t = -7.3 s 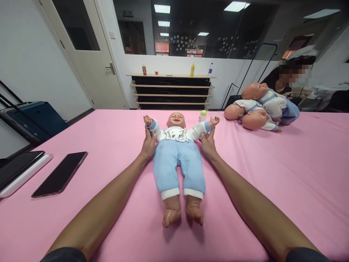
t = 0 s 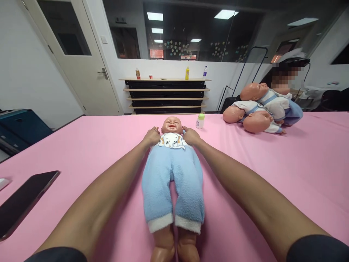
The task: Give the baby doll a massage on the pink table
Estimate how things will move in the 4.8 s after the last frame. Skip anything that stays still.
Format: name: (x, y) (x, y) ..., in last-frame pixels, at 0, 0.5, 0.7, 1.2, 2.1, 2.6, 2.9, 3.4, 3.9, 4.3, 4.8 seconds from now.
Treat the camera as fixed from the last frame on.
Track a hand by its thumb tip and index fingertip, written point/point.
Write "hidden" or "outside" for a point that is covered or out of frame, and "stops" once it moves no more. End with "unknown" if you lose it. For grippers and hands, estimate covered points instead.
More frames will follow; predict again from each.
baby doll in blue and white elephant romper: (172, 162) (173, 163) (173, 165) (174, 170) (175, 168) (174, 168) (174, 169) (173, 169) (171, 167) (165, 166) (172, 166)
left hand: (163, 137)/(162, 135) (141, 134)/(124, 118) (134, 157)/(129, 150) (130, 167)/(126, 160) (154, 135)/(151, 132) (133, 128)/(128, 128) (132, 172)/(129, 171) (130, 138)/(128, 132) unknown

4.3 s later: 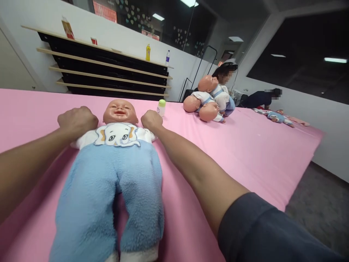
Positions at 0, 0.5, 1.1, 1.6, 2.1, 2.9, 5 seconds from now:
baby doll in blue and white elephant romper: (116, 164) (118, 166) (119, 169) (128, 165) (127, 163) (119, 167) (120, 162)
left hand: (95, 119)/(84, 118) (33, 141)/(18, 134) (9, 150)/(5, 147) (95, 123)/(90, 119) (90, 115)/(85, 117) (48, 193)/(32, 191) outside
right hand: (146, 117)/(149, 118) (166, 131)/(170, 122) (178, 129)/(177, 130) (147, 118)/(149, 118) unknown

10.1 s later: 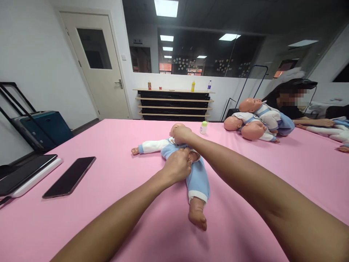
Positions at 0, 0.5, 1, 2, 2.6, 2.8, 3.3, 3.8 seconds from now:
left hand: (189, 159)/(188, 159) (147, 204)/(145, 202) (149, 190)/(147, 183) (148, 218)/(146, 211) (184, 163)/(182, 165) (189, 161)/(187, 161) (150, 211)/(147, 212) (157, 185)/(155, 177)

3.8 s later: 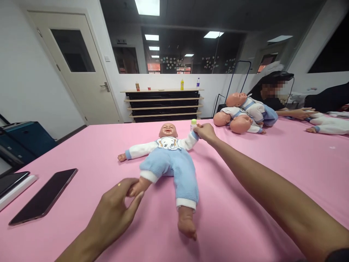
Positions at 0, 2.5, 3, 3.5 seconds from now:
left hand: (141, 194)/(139, 185) (129, 208)/(130, 194) (174, 155)/(172, 157) (137, 233)/(137, 227)

